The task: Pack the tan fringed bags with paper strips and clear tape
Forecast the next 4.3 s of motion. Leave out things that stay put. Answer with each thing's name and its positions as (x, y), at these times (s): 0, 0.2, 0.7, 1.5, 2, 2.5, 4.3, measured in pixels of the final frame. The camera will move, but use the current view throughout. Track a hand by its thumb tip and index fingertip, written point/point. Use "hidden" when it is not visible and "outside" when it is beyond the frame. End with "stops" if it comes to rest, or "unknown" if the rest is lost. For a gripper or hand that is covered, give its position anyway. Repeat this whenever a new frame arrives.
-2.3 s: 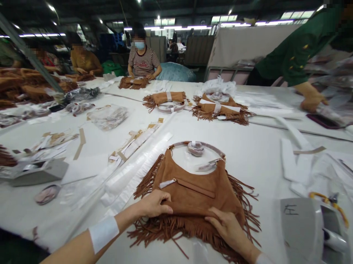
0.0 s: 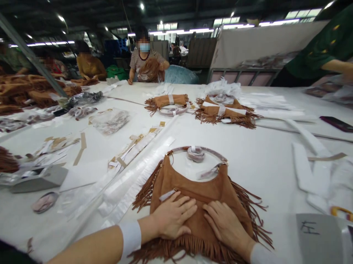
left hand: (191, 233)/(196, 207) (191, 232)/(197, 208) (188, 247)/(197, 225) outside/(193, 254) (192, 253)/(201, 225) (190, 250)/(201, 225) (185, 246)/(199, 222)
right hand: (207, 213)/(202, 208) (205, 214)/(202, 209) (205, 216)/(202, 210) (206, 217)/(203, 211) (208, 219)/(204, 212) outside/(217, 252) outside

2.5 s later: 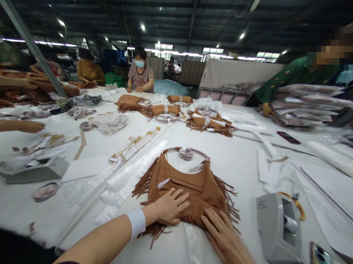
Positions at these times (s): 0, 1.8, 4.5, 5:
folded white paper strip: hidden hidden (216, 161) (184, 197)
right hand: (216, 235)/(201, 219) (185, 263)/outside (226, 172)/(222, 168) (210, 200)/(203, 198)

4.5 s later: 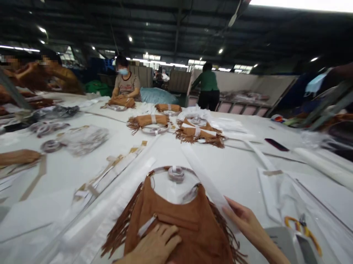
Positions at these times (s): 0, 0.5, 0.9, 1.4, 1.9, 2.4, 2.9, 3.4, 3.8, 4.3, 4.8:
tan fringed suede bag: hidden (171, 237) (171, 241) (173, 241) (172, 238) (171, 238) (165, 232) (165, 233) (168, 242) (171, 244) (172, 239)
folded white paper strip: (210, 187) (171, 253) (171, 254) (177, 258) (176, 250) (175, 252) (169, 245) (173, 247) (173, 248) stops
translucent wrapping strip: hidden hidden hidden hidden hidden hidden (174, 194) (174, 192) (177, 199) (174, 233) (175, 239)
right hand: (223, 206)/(217, 196) (207, 256)/(198, 251) (205, 259)/(197, 259) outside/(186, 258) (187, 244)/(185, 245) (186, 225)/(185, 229) (171, 190)/(174, 193) (176, 177)/(176, 181) (180, 196)/(177, 196) (185, 262)/(172, 253) outside

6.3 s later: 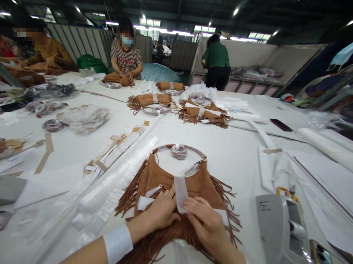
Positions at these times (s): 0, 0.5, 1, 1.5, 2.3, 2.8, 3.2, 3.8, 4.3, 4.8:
translucent wrapping strip: (181, 195) (180, 202) (180, 203) (182, 211) (180, 200) (179, 201) (178, 197) (179, 208) stops
left hand: (178, 215)/(182, 197) (172, 197)/(174, 198) (175, 205)/(181, 201) (175, 233)/(186, 215) (168, 229)/(181, 216) (171, 232)/(182, 220) (175, 232)/(183, 224) (174, 237)/(183, 228) (173, 235)/(181, 224) (168, 237)/(181, 224)
right hand: (190, 209)/(183, 206) (187, 228)/(179, 224) (188, 236)/(176, 227) (176, 191)/(173, 179) (176, 175)/(174, 168) (179, 176)/(175, 170) (178, 203)/(174, 189) (201, 247)/(185, 229) (190, 263)/(179, 260) (186, 260)/(177, 260)

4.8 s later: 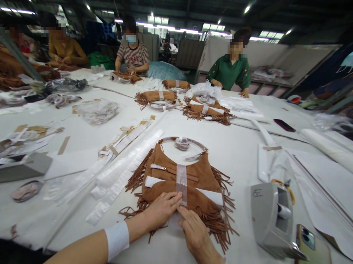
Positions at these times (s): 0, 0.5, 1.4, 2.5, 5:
left hand: (171, 211)/(182, 201) (170, 214)/(183, 201) (178, 195)/(181, 191) (184, 222)/(183, 197) (183, 220)/(183, 197)
right hand: (187, 224)/(178, 225) (189, 199)/(187, 206) (185, 190)/(186, 194) (188, 206)/(180, 193) (228, 224)/(227, 226)

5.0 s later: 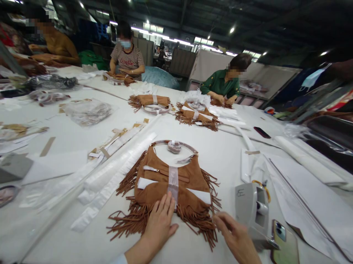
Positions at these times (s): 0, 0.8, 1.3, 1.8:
piece of clear tape: (212, 212) (169, 186) (173, 179) hidden
left hand: (174, 220)/(175, 198) (178, 221)/(174, 197) (179, 222)/(175, 196) (170, 195)/(174, 183)
right hand: (216, 220)/(215, 223) (172, 186)/(174, 190) (171, 180)/(176, 176) (184, 188)/(176, 179)

